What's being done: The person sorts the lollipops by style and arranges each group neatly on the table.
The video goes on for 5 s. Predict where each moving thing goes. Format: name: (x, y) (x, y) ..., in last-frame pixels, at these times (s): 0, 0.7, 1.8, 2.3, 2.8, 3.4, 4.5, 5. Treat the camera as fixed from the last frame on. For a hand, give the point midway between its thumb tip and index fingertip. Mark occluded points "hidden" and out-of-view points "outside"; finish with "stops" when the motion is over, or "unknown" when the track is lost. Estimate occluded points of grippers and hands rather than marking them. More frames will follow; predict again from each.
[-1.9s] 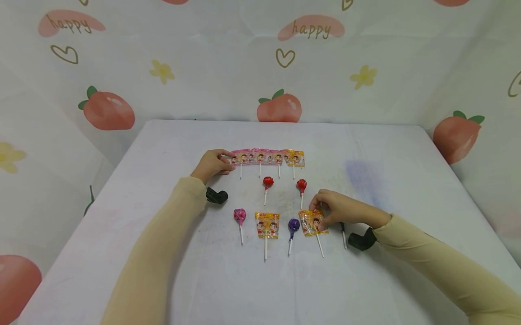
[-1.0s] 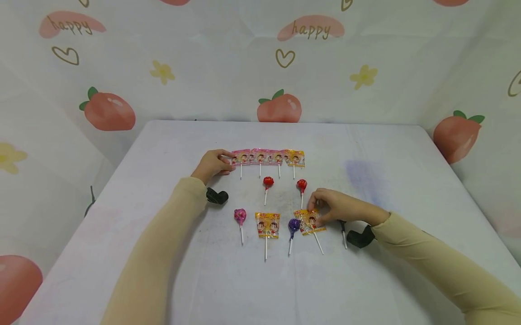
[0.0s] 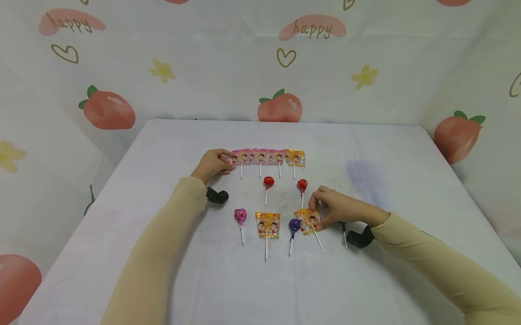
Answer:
orange flat-wrapped lollipop: (309, 221) (309, 221) (313, 217) (316, 203) (322, 179) (328, 156) (318, 158) (314, 159)
right hand: (313, 222) (307, 222) (312, 219) (313, 200) (322, 171) (329, 148) (318, 150) (316, 153)

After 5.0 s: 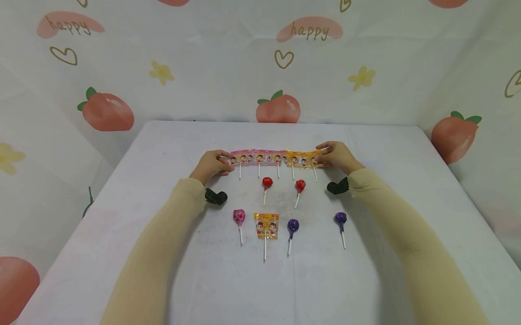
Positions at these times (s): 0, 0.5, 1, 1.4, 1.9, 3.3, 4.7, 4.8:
orange flat-wrapped lollipop: (266, 227) (266, 227) (266, 227) (266, 227) (266, 227) (265, 227) (270, 212) (270, 211)
right hand: (314, 153) (316, 155) (317, 155) (316, 149) (294, 153) (263, 225) (267, 208) (267, 207)

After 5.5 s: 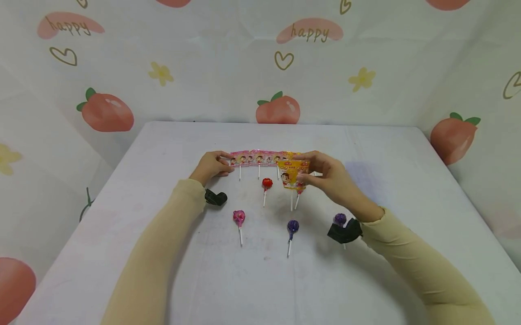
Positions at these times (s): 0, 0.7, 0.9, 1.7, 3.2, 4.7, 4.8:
orange flat-wrapped lollipop: (293, 175) (342, 136) (342, 141) (333, 160) stops
right hand: (293, 169) (349, 124) (348, 130) (336, 152) (334, 156) stops

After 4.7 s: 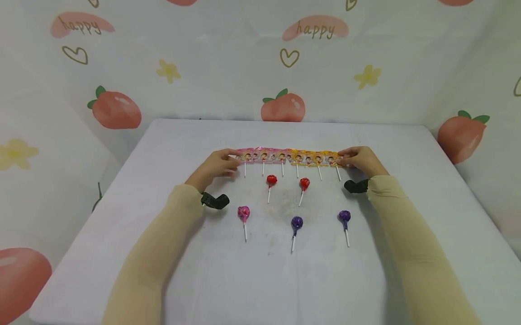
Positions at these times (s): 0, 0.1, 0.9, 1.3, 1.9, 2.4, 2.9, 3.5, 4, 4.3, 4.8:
pink round lollipop: (243, 215) (243, 215) (245, 216) (268, 214) (273, 215) stops
purple round lollipop: (297, 224) (297, 224) (297, 224) (297, 224) (297, 224) (297, 224) (297, 224) (297, 224) (297, 223) (296, 224) (289, 216)
left hand: (239, 158) (242, 161) (245, 218) (269, 216) (276, 216) stops
right hand: (336, 157) (337, 157) (337, 158) (337, 158) (336, 158) (337, 157) (339, 146) (300, 196) (294, 223) (293, 224) (286, 217)

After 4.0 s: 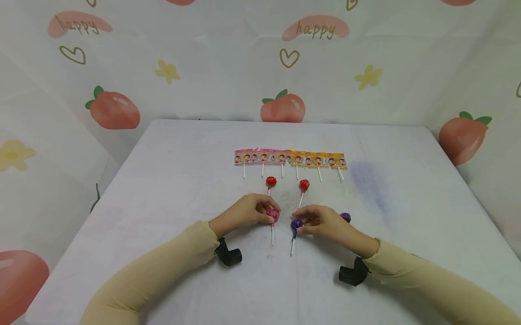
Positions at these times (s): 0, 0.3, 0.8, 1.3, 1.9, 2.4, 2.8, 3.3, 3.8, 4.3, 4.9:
purple round lollipop: (296, 226) (295, 227) (288, 219) stops
right hand: (293, 225) (292, 226) (285, 220) (283, 219) (283, 219) (283, 220) (283, 220) (288, 211) (317, 191) (335, 199) (339, 215)

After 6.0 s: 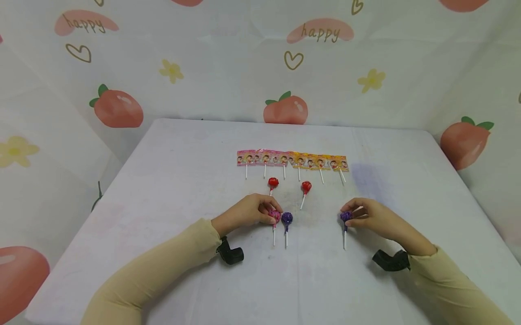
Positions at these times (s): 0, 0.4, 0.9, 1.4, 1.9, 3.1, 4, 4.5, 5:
purple round lollipop: (346, 217) (341, 199) (314, 198) (298, 217) stops
right hand: (342, 221) (337, 200) (310, 200) (294, 218) (294, 220) (295, 216) (303, 183) (299, 186) (304, 180)

